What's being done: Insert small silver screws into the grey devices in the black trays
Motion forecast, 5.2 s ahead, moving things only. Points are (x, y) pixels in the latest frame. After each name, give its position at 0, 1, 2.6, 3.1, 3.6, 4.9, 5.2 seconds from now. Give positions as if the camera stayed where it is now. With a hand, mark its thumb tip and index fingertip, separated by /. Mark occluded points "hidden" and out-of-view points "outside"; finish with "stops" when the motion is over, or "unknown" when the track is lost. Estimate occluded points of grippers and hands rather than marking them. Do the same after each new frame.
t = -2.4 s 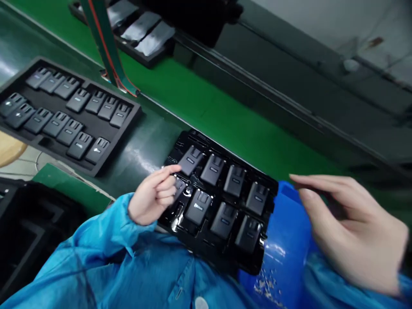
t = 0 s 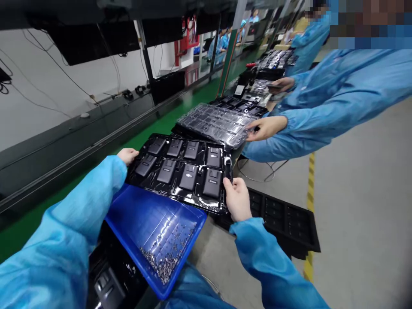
black tray of eight grey devices: (180, 170) (193, 164) (190, 167) stops
left hand: (140, 147)/(139, 150) (153, 151)/(153, 153) unknown

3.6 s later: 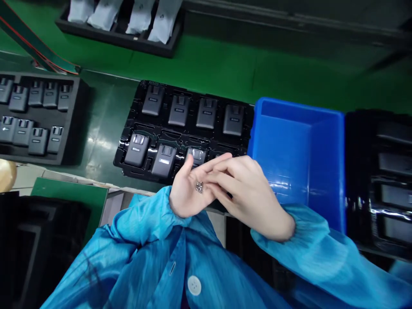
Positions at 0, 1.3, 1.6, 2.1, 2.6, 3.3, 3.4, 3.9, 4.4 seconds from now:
small silver screw: hidden hidden hidden hidden (249, 162) (234, 159) (234, 160) hidden hidden
left hand: (192, 155)/(229, 156) (202, 165)/(223, 163) (198, 166)/(216, 162) (208, 157)/(234, 156) (207, 162)/(229, 167) (199, 164)/(226, 168) stops
right hand: (209, 182)/(204, 182) (216, 181)/(212, 182) (217, 180)/(214, 181) (246, 165)/(243, 168) (257, 160)/(255, 163) (239, 163)/(234, 161) (241, 167)/(233, 161) (246, 169)/(237, 159) (206, 187)/(205, 190)

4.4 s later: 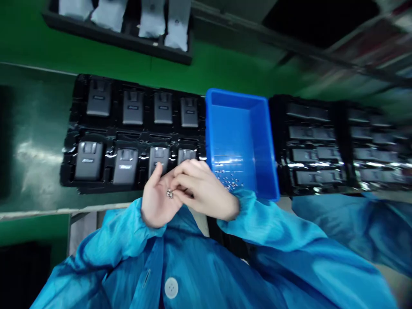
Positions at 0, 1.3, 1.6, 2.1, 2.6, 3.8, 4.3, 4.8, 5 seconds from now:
handful of small silver screws: (169, 194) (171, 198) (170, 199) (173, 197) (170, 196) (163, 195) (151, 201) (140, 202) (139, 202)
small silver screw: hidden (197, 159) (182, 150) (179, 152) hidden hidden hidden hidden hidden
small silver screw: hidden hidden hidden hidden hidden (165, 195) (171, 150) (171, 162) (168, 160)
left hand: (161, 165)/(188, 167) (168, 167)/(192, 165) (167, 168)/(189, 166) (166, 167)/(189, 165) (158, 166)/(190, 161) (144, 165)/(178, 156) (133, 172)/(163, 163) (123, 172)/(154, 162) (121, 172)/(151, 162)
right hand: (173, 187)/(173, 190) (197, 160)/(197, 164) (186, 148)/(186, 153) (183, 152)/(182, 153) (177, 178)/(175, 178) (168, 189)/(170, 191) (172, 146)/(174, 149) (175, 162)/(173, 161) (174, 161)/(171, 159)

